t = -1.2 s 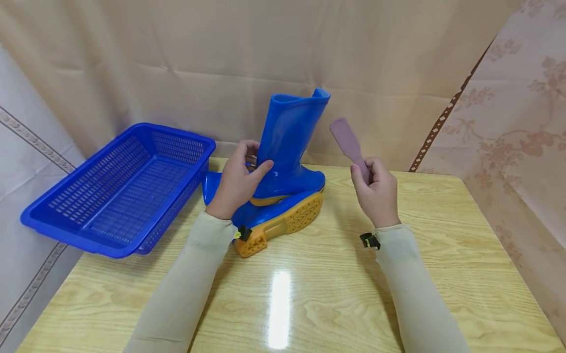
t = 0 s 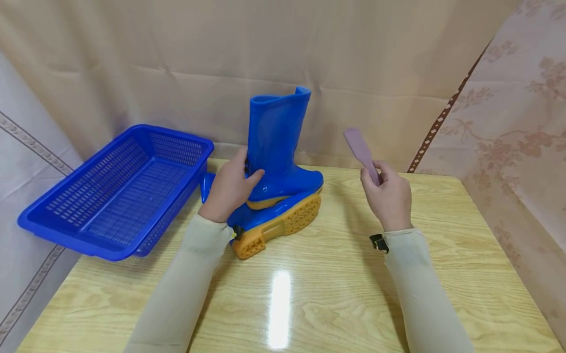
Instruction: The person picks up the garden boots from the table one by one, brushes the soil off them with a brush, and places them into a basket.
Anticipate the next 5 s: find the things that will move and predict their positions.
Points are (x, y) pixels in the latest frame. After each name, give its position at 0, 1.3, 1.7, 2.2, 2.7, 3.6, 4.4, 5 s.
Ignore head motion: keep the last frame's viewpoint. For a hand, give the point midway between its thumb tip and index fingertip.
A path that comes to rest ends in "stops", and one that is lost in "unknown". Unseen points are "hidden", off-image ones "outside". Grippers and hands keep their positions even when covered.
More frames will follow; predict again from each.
blue rubber boot with yellow sole: (276, 157) (234, 119) (162, 99) (121, 110) (114, 128) (111, 176) stops
blue rubber boot with yellow sole: (258, 218) (258, 218) (258, 218) (258, 218) (258, 218) (258, 218) (258, 218) (253, 206)
left hand: (261, 162) (210, 123) (142, 105) (90, 116) (85, 132) (26, 112) (216, 199) (219, 204)

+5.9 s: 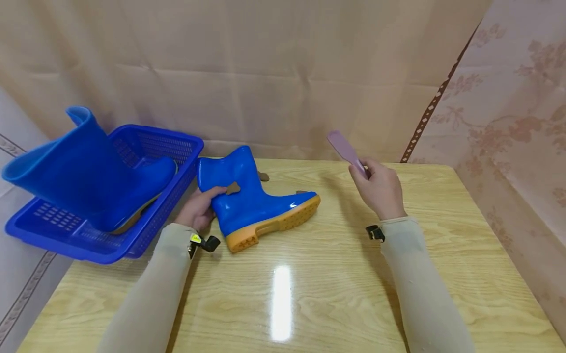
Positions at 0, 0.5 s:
left hand: (222, 187) (230, 178)

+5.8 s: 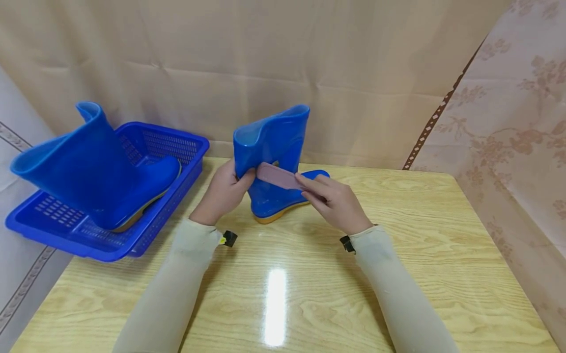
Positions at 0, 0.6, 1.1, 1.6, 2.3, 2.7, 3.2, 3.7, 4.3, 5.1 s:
blue rubber boot with yellow sole: (275, 170) (272, 169) (273, 169) (277, 169) (265, 168) (263, 167) (269, 169) (271, 170) (273, 170) (276, 171)
mauve cleaning brush: (287, 180) (295, 175) (292, 178) (287, 180) (300, 187) (312, 189) (321, 194) (330, 186) (340, 154) (335, 154)
brown patch of soil: (273, 165) (262, 171) (266, 172) (272, 185) (285, 192) (292, 194) (299, 202) (310, 210) stops
left hand: (258, 162) (253, 161) (254, 160) (260, 163) (244, 154) (242, 155) (249, 156) (254, 158) (255, 160) (264, 169)
right hand: (300, 187) (307, 184) (306, 185) (303, 187) (313, 190) (324, 191) (334, 196) (345, 191) (350, 176) (342, 176)

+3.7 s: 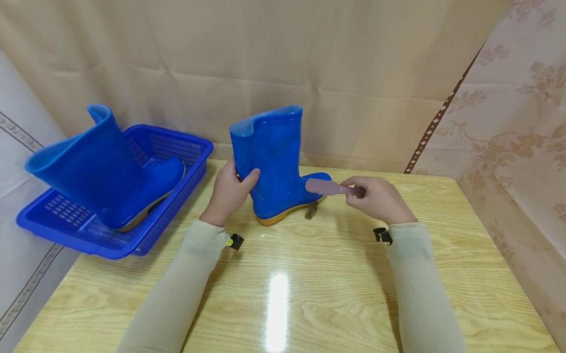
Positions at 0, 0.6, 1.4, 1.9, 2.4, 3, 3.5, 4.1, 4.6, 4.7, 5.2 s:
blue rubber boot with yellow sole: (273, 172) (275, 172) (278, 173) (272, 170) (270, 169) (267, 180) (269, 180) (283, 153) (282, 166) stops
mauve cleaning brush: (332, 188) (340, 156) (336, 156) (336, 156) (337, 156) (332, 159) (333, 159) (366, 146) (334, 159) (332, 161) (321, 169)
left hand: (256, 160) (258, 161) (266, 170) (258, 168) (263, 177) (248, 191) (277, 161) (269, 152) (263, 164) (261, 163) (259, 158)
right hand: (345, 193) (351, 178) (343, 178) (342, 178) (343, 177) (340, 180) (340, 181) (362, 167) (341, 175) (339, 175) (332, 180)

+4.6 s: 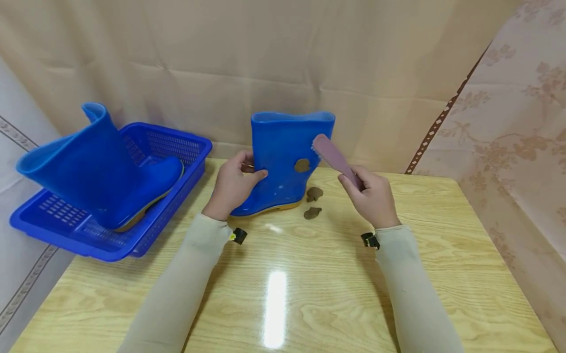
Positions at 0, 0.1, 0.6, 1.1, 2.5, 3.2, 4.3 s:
mauve cleaning brush: (336, 160) (334, 162) (322, 170) (317, 173) (318, 176) (316, 175) (313, 174)
right hand: (342, 176) (341, 176) (334, 181) (329, 182) (330, 184) (329, 183) (325, 182)

